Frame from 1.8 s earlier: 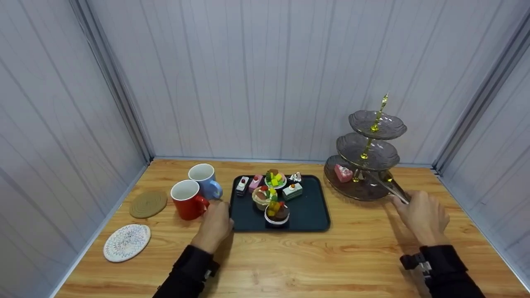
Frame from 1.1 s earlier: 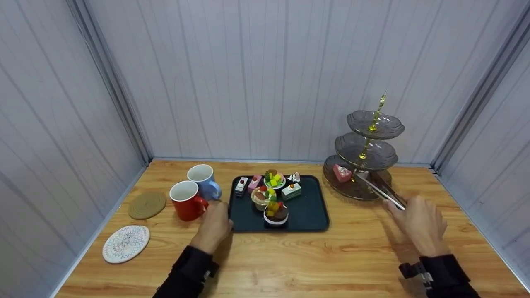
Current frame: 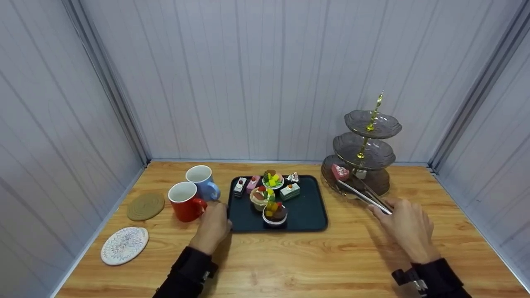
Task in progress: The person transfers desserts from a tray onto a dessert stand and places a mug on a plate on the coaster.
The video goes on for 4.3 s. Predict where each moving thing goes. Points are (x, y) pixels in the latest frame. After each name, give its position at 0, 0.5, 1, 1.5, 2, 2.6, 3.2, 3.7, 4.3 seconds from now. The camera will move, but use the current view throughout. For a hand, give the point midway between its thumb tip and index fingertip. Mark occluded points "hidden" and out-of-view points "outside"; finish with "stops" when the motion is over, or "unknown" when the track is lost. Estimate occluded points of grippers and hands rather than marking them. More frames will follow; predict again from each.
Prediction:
metal tongs: (367, 195) (351, 193) (336, 189) (330, 189) (326, 188) (322, 187) (318, 187) stops
right hand: (371, 203) (357, 199) (341, 195) (334, 193) (331, 193) (328, 192) (323, 191) stops

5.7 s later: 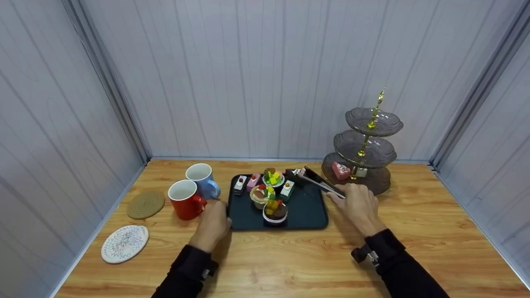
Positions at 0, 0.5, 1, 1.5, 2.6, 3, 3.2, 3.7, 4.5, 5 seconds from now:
metal tongs: (320, 184) (327, 184) (337, 185) (351, 186) (382, 187) (389, 189) (391, 189) (393, 188) (394, 187) (388, 187)
triangular chocolate cake slice with white topping: (297, 174) (303, 173) (312, 172) (326, 173) (353, 174) (359, 177) (359, 178) (358, 179) (358, 183) (358, 183)
right hand: (328, 188) (334, 190) (346, 193) (361, 194) (391, 195) (397, 195) (398, 194) (399, 193) (399, 192) (392, 191)

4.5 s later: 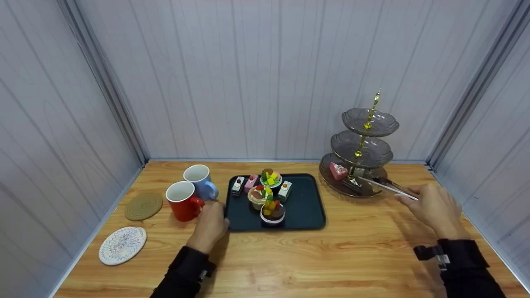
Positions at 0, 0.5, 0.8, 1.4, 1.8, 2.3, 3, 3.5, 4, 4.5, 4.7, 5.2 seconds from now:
metal tongs: (391, 187) (384, 187) (380, 187) (373, 188) (368, 190) (352, 194) (329, 206) (322, 212) (320, 216) (316, 219) (314, 220) (310, 220)
right hand: (395, 191) (389, 191) (386, 192) (379, 193) (372, 195) (358, 198) (337, 210) (331, 215) (328, 219) (323, 221) (320, 222) (315, 223)

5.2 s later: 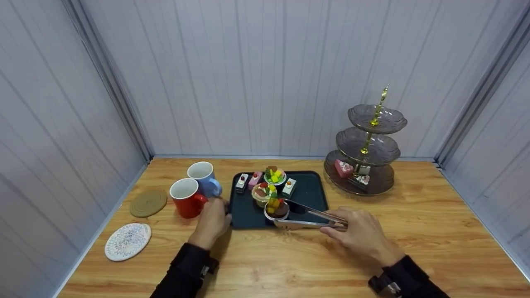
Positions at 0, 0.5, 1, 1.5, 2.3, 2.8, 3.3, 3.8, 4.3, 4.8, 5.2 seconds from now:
metal tongs: (314, 219) (311, 218) (310, 218) (311, 218) (315, 213) (329, 199) (344, 186) (355, 165) (364, 155) (368, 151) (368, 148)
chocolate cupcake with fruit topping: (277, 210) (277, 210) (277, 210) (278, 210) (281, 202) (294, 184) (309, 167) (322, 148) (337, 137) (345, 134) (349, 133)
right hand: (320, 221) (318, 219) (318, 221) (319, 221) (325, 217) (337, 203) (352, 191) (365, 173) (372, 162) (375, 157) (377, 155)

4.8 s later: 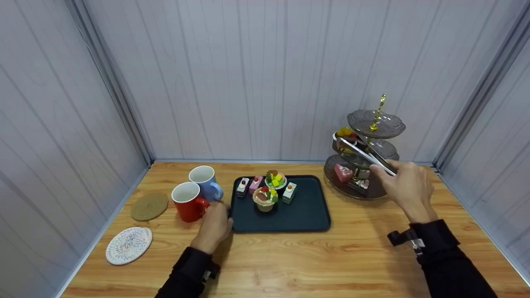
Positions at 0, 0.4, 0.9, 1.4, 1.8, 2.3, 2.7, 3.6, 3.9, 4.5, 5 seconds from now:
metal tongs: (368, 156) (368, 152) (367, 152) (365, 151) (364, 152) (365, 154) (369, 159) (379, 164) (374, 167) (359, 176) (344, 183)
right hand: (375, 162) (377, 159) (377, 157) (375, 163) (375, 167) (377, 171) (383, 175) (387, 180) (379, 182) (365, 182) (351, 190)

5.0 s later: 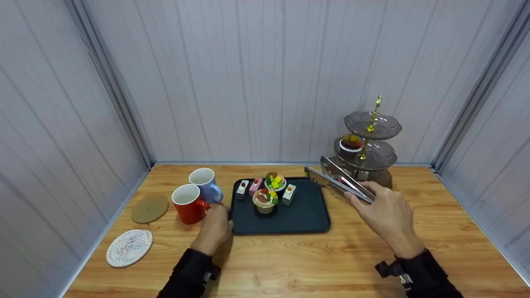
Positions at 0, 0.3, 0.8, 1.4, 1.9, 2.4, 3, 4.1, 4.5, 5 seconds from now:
metal tongs: (342, 182) (334, 185) (321, 195) (309, 206) (302, 211) (300, 211) (296, 210) (291, 209) stops
right hand: (350, 189) (343, 194) (330, 201) (317, 211) (311, 216) (309, 215) (305, 214) (299, 212) stops

